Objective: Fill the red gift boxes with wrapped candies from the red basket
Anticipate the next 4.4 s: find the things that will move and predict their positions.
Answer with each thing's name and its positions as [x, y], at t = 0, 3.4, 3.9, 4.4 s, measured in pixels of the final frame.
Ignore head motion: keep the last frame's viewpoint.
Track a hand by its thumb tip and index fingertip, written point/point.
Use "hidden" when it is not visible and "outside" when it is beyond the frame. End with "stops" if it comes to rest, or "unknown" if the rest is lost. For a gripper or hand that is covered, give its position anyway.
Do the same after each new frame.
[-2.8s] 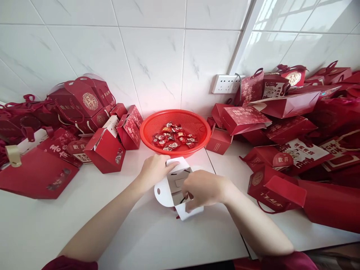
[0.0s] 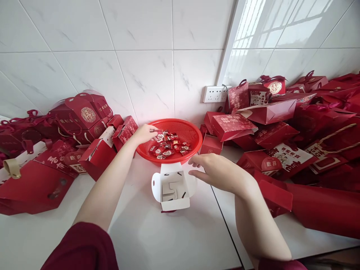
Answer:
right hand: [193, 171]/[191, 167] [182, 170]/[185, 171] [181, 175]/[182, 173] [178, 169]/[172, 173]

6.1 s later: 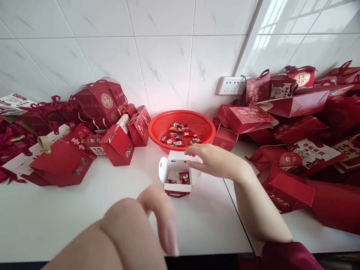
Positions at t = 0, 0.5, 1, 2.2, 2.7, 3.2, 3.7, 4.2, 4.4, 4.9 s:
shiny red and gold candy packet: hidden hidden hidden hidden hidden hidden [187, 135] [179, 131] [179, 134] [181, 136]
right hand: [188, 163]/[187, 159] [194, 155]/[192, 151] [195, 138]/[194, 141] unknown

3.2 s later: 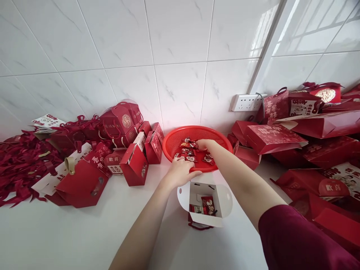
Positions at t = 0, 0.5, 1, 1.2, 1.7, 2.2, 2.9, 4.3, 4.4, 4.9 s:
small red gift box with ribbon handle: [204, 205] [204, 205] [204, 205] [204, 205] [204, 205] [204, 205] [211, 206] [205, 210] [206, 208] [207, 205]
shiny red and gold candy packet: hidden [204, 152] [204, 154] [206, 158] [210, 161] [221, 149] [232, 144] [232, 144] [231, 146] [219, 174]
left hand: [203, 170]/[192, 173] [203, 170]/[192, 173] [202, 153]/[202, 150] [207, 159]/[207, 156] [201, 158]/[195, 165] [200, 184]/[184, 185] [204, 181]/[192, 183] [197, 186]/[187, 186] [200, 182]/[193, 182] unknown
right hand: [196, 150]/[196, 148] [196, 149]/[197, 147] [206, 158]/[212, 157] [208, 169]/[207, 161] [208, 169]/[205, 164] [223, 151]/[223, 145] [236, 148]/[234, 139] [237, 149]/[235, 138] [236, 150]/[234, 141] [226, 172]/[219, 169]

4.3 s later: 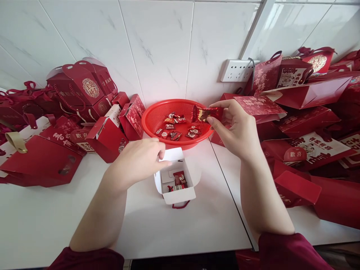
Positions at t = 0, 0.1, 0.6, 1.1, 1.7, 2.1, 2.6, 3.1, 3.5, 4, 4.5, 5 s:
small red gift box with ribbon handle: [176, 182] [176, 181] [179, 178] [181, 176] [180, 176] [180, 178] [180, 178] [180, 179] [180, 178] [182, 178] [180, 178] [179, 177]
shiny red and gold candy packet: [206, 114] [204, 116] [190, 147] [179, 178] [179, 178] hidden hidden hidden hidden hidden hidden hidden
left hand: [169, 161]/[157, 162] [171, 157]/[164, 157] unknown
right hand: [211, 119]/[211, 108] [210, 121]/[209, 111] [198, 144]/[191, 142] [195, 147]/[187, 150] [204, 182]/[187, 161] [194, 175]/[188, 169] [193, 171]/[188, 161] [194, 169]/[184, 169] [192, 170]/[184, 168] [193, 168]/[186, 169] [182, 168]/[189, 169] [183, 167]/[190, 168]

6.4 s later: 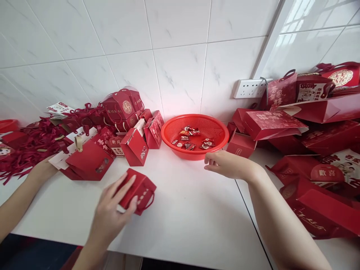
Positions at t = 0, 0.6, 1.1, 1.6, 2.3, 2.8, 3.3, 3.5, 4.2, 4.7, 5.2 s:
small red gift box with ribbon handle: [137, 191] [109, 128] [114, 134] [113, 131] stops
red gift box with arched flaps and white label: [241, 146] [241, 146] [241, 146] [241, 146] [240, 143] [244, 159] [189, 183] [189, 184] [194, 183] [188, 180] [185, 180]
left hand: [132, 196]/[133, 176] [107, 123]/[99, 115] [122, 129]/[116, 123] [122, 114]/[111, 104] unknown
right hand: [207, 166]/[208, 166] [207, 165]/[208, 165] [207, 163]/[208, 164] [284, 134]/[280, 136] [241, 135]/[239, 133] [243, 150]/[236, 144] [213, 177]/[210, 185] [211, 182]/[208, 188] [214, 181]/[204, 184] [205, 182]/[201, 183] [198, 179]/[198, 185]

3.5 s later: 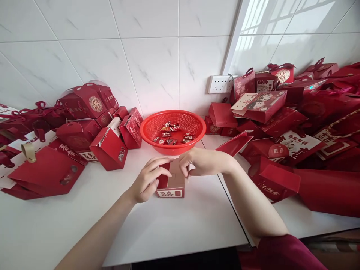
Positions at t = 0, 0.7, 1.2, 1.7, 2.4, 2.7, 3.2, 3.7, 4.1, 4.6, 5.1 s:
left hand: [160, 180]/[169, 179] [161, 189]/[167, 162] [156, 168]/[166, 162] [153, 165]/[162, 160] [171, 191]/[169, 161] [168, 182]/[159, 171] [161, 177]/[160, 185] [164, 185]/[166, 178] [169, 193]/[168, 176] [167, 188]/[162, 185] [164, 190]/[160, 184]
right hand: [191, 175]/[188, 181] [195, 173]/[186, 178] [186, 176]/[183, 178] [179, 175]/[180, 180] [181, 168]/[192, 171] [190, 171]/[194, 179] [189, 171]/[192, 179] [184, 170]/[194, 179] [180, 136]/[187, 143] [170, 128]/[172, 127] unknown

